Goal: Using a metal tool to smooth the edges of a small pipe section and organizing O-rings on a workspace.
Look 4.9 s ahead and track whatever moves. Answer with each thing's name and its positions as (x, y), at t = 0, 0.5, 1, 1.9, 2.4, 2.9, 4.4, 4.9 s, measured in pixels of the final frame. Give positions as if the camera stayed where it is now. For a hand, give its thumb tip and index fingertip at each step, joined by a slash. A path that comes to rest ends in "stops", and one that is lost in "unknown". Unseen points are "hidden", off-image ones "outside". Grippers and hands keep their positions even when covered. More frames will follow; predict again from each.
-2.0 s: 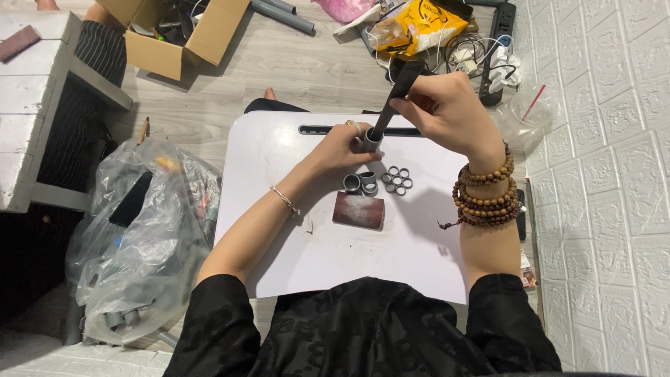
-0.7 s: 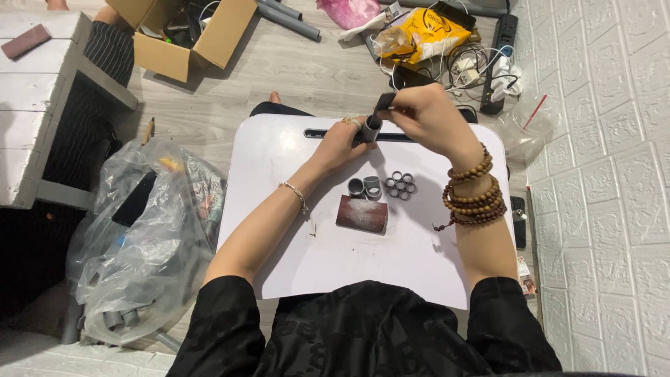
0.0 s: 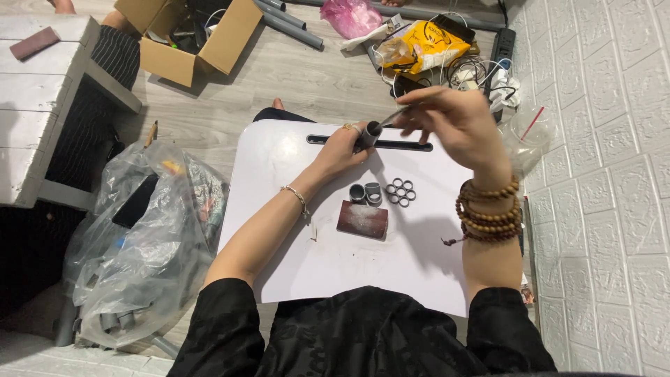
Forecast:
gray plastic pipe section: (370, 134) (353, 121) (359, 131) stops
long metal file with black handle: (394, 116) (427, 85) (410, 106) (388, 115) (406, 95) (424, 93) (388, 107) (394, 110)
left hand: (372, 152)/(374, 130) (358, 142)/(359, 110) (371, 144)/(365, 132) (373, 144)/(364, 137) (372, 143)/(364, 135) (374, 144)/(363, 135) (371, 139)/(362, 131) (372, 139)/(362, 130)
right hand: (418, 109)/(401, 99) (483, 156)/(447, 127) (421, 155)/(427, 135) (410, 154)/(406, 137) (422, 153)/(411, 136) (427, 154)/(413, 146) (414, 153)/(408, 145) (412, 157)/(407, 142)

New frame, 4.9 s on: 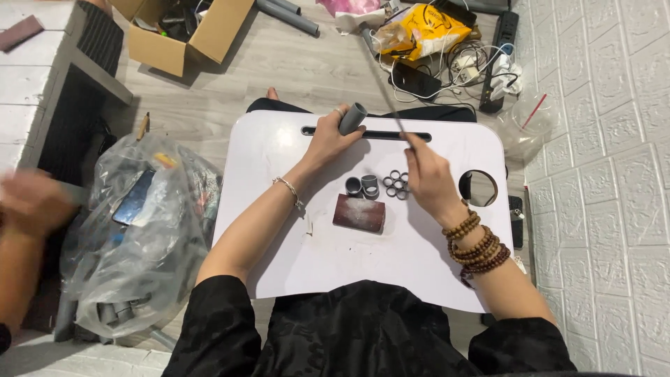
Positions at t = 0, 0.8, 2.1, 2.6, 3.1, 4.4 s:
long metal file with black handle: (388, 99) (395, 93) (384, 125) (374, 117) (397, 107) (389, 97)
right hand: (408, 148)/(403, 133) (414, 149)/(407, 131) (401, 154)/(393, 141) (399, 159)/(392, 150) (404, 142)/(407, 135) (417, 143)/(407, 140)

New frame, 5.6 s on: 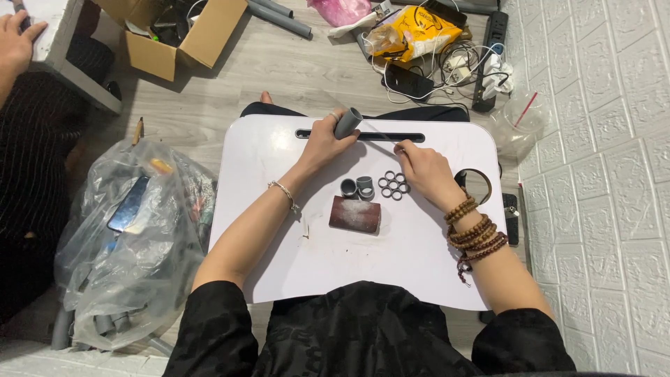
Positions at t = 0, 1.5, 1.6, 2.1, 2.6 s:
right hand: (404, 154)/(399, 152) (394, 160)/(397, 148) stops

